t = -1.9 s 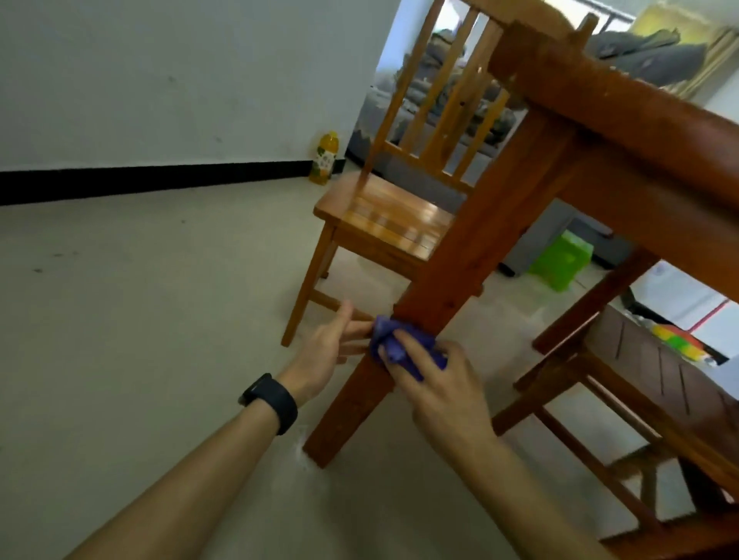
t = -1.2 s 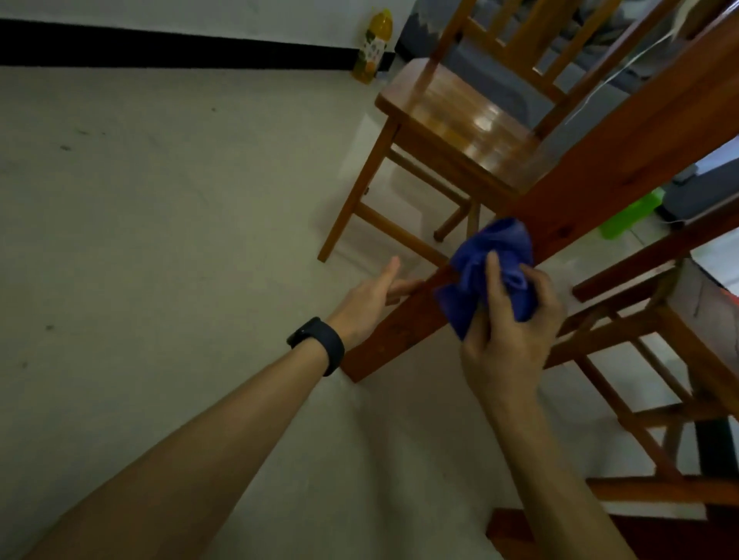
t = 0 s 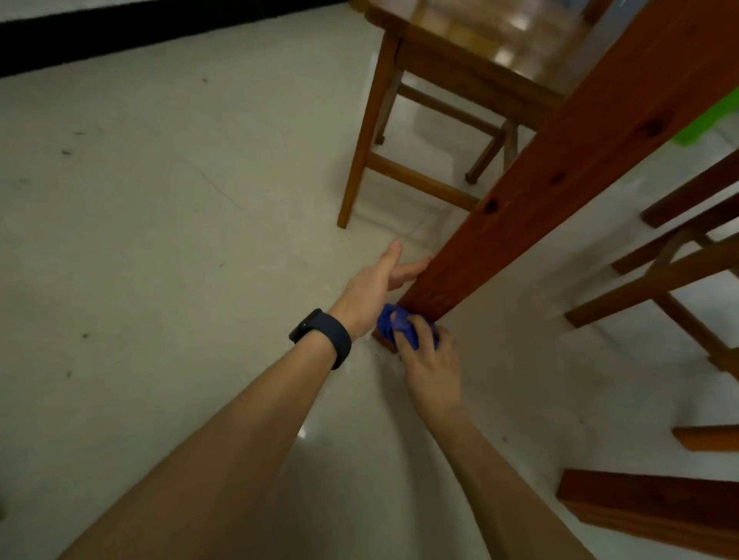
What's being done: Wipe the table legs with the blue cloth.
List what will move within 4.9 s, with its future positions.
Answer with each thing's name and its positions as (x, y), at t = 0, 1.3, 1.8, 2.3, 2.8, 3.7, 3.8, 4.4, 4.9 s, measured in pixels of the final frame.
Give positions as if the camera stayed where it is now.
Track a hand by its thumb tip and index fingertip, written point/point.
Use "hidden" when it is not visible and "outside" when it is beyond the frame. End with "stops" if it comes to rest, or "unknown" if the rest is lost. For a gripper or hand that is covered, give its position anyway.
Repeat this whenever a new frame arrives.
blue cloth: (402, 326) hidden (484, 88) (394, 265) (359, 322) (394, 278) (387, 301) (372, 390) (382, 357)

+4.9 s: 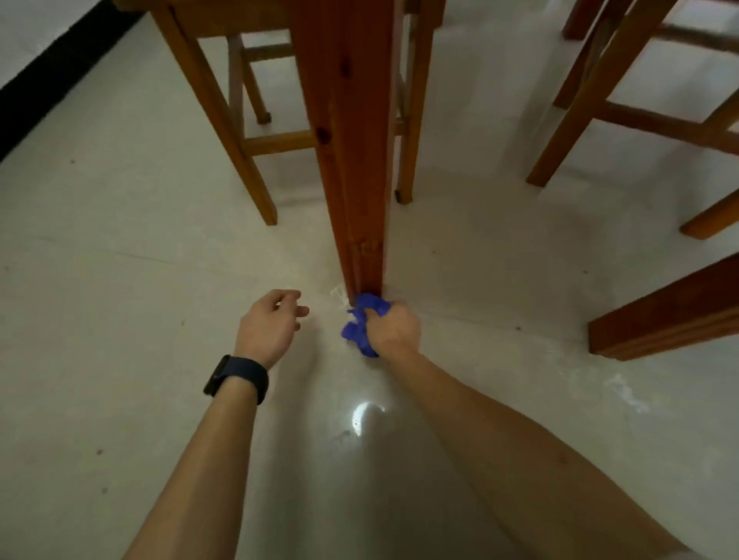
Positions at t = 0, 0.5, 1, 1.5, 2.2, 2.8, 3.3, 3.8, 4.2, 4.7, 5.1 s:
blue cloth: (365, 323) (387, 290) (389, 297) (417, 139) (377, 142) (364, 216) outside (401, 383) outside hidden hidden
left hand: (291, 293)/(301, 291) (346, 267)/(350, 216) (350, 273)/(353, 217) (344, 238)/(351, 170) (293, 142)/(326, 104) (249, 109)/(318, 100) (317, 35)/(289, 0) (354, 248)/(343, 234) outside unknown
right hand: (366, 307)/(375, 310) (395, 285)/(397, 262) (395, 297)/(387, 287) (414, 175)/(432, 110) (378, 208)/(352, 135) (380, 257)/(346, 216) (425, 18)/outside (406, 369)/(385, 350) outside/(413, 532) unknown

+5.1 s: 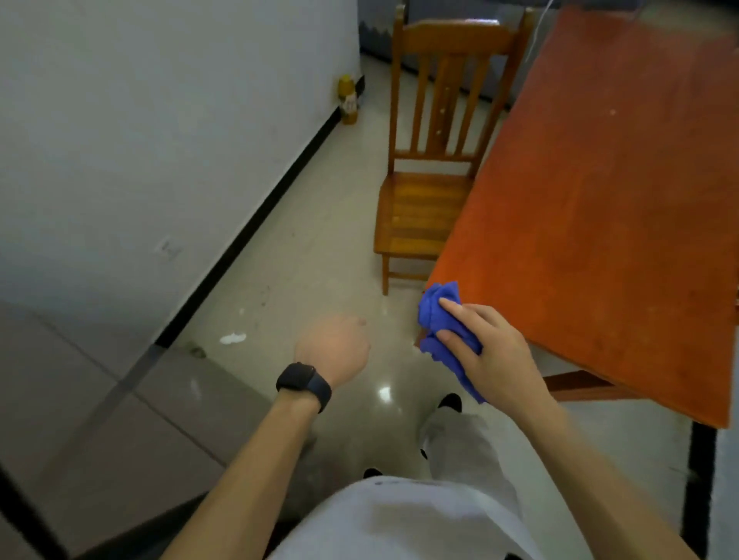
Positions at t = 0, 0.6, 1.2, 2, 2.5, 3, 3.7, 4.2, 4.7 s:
blue cloth: (445, 329) (360, 156) (320, 28) outside outside outside outside outside outside
left hand: (366, 333)/(364, 319) (285, 172)/(284, 168) (272, 50)/(276, 51) outside outside outside outside/(688, 10) (697, 10)/(679, 22) (711, 16)/(696, 30)
right hand: (444, 332)/(444, 301) (364, 164)/(358, 147) (317, 31)/(321, 21) outside outside outside outside outside outside

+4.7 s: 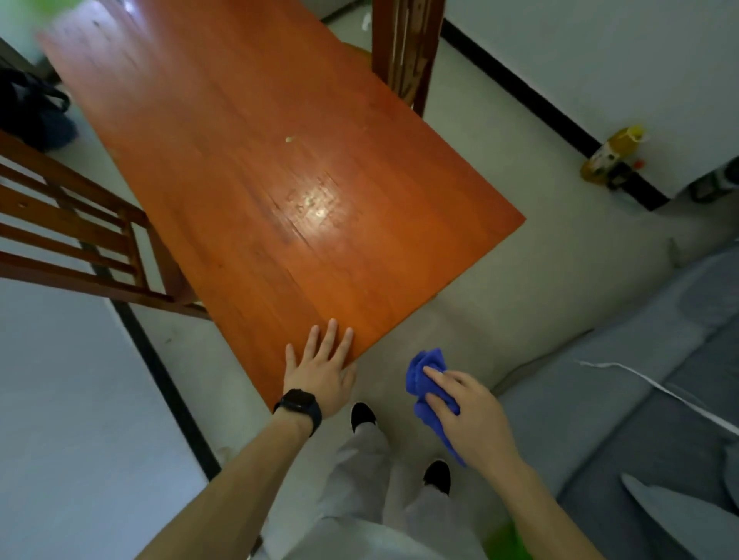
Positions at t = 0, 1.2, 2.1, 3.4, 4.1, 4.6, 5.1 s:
blue cloth: (430, 387) (340, 386) (317, 380) (306, 385) (299, 403) (298, 373) (277, 374)
left hand: (358, 361)/(349, 326) (292, 379)/(288, 361) (286, 376)/(299, 359) (284, 376)/(298, 366) (296, 397)/(289, 386) (310, 380)/(296, 369) (282, 379)/(269, 368)
right hand: (432, 393)/(426, 368) (337, 398)/(342, 380) (318, 387)/(315, 378) (307, 386)/(308, 383) (307, 407)/(302, 392) (317, 374)/(325, 361) (311, 379)/(319, 369)

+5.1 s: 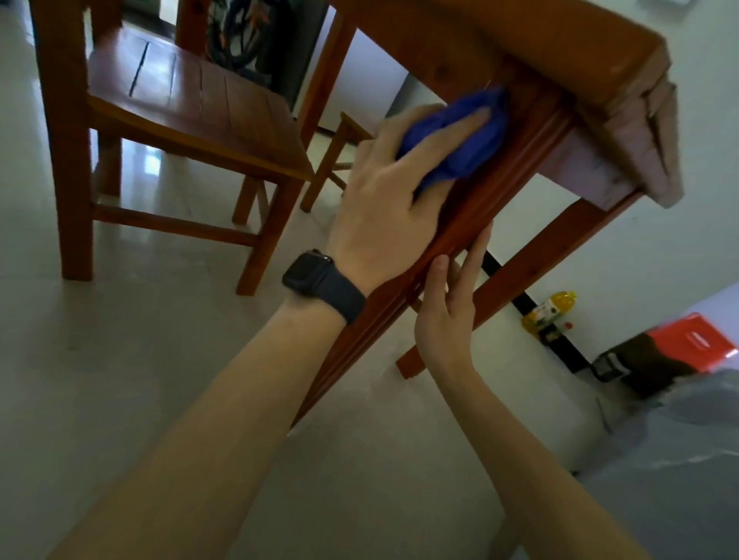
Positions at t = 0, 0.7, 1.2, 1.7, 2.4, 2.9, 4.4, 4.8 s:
blue cloth: (460, 139) (396, 167) (278, 314) (251, 383) (256, 380) (398, 311) (343, 404) (252, 471)
left hand: (444, 171)/(458, 108) (392, 201)/(412, 138) (274, 330)/(292, 285) (248, 382)/(272, 345) (263, 358)/(263, 341) (395, 301)/(402, 273) (377, 320)/(355, 275) (364, 317)/(344, 277)
right hand: (440, 255)/(490, 221) (444, 257)/(495, 218) (405, 287)/(456, 254) (385, 323)/(426, 286) (351, 354)/(404, 311) (390, 327)/(431, 270) (354, 399)/(375, 392) (266, 467)/(267, 455)

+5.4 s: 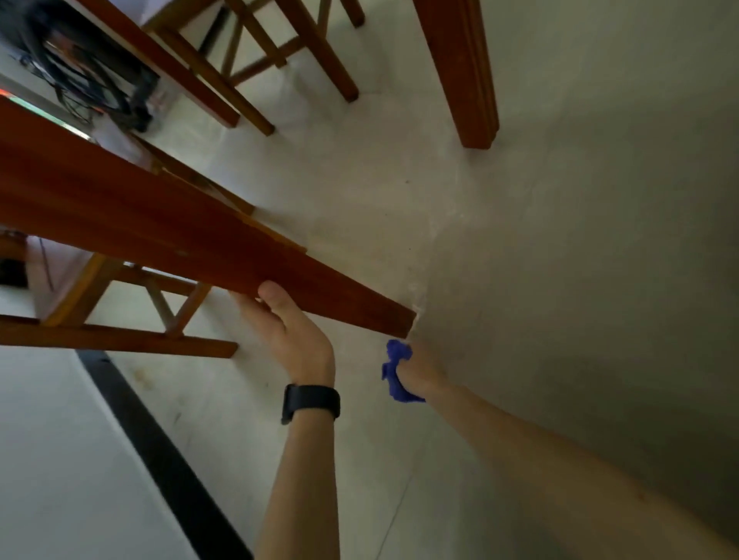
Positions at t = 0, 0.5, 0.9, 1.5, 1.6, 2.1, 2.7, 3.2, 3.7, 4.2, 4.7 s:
blue cloth: (397, 369) (388, 388) (391, 385) (373, 329) (391, 366) (398, 362) (341, 378) (401, 366) (356, 350) (402, 351) (374, 376)
left hand: (258, 287)/(226, 271) (279, 293)/(242, 279) (276, 287)/(239, 273) (281, 286)/(242, 272) (280, 288)/(242, 273) (286, 294)/(251, 278) (328, 378)/(316, 361) (401, 368)/(397, 353) (350, 354)/(345, 337) (390, 356)/(381, 349) (369, 378)/(363, 363)
right hand: (396, 369)/(389, 368) (394, 389)/(385, 386) (386, 368)/(378, 369) (371, 333)/(367, 311) (392, 354)/(385, 340) (392, 348)/(392, 343) (380, 356)/(380, 331) (292, 308)/(302, 249) (288, 313)/(306, 246) (291, 307)/(303, 242) (291, 312)/(298, 246)

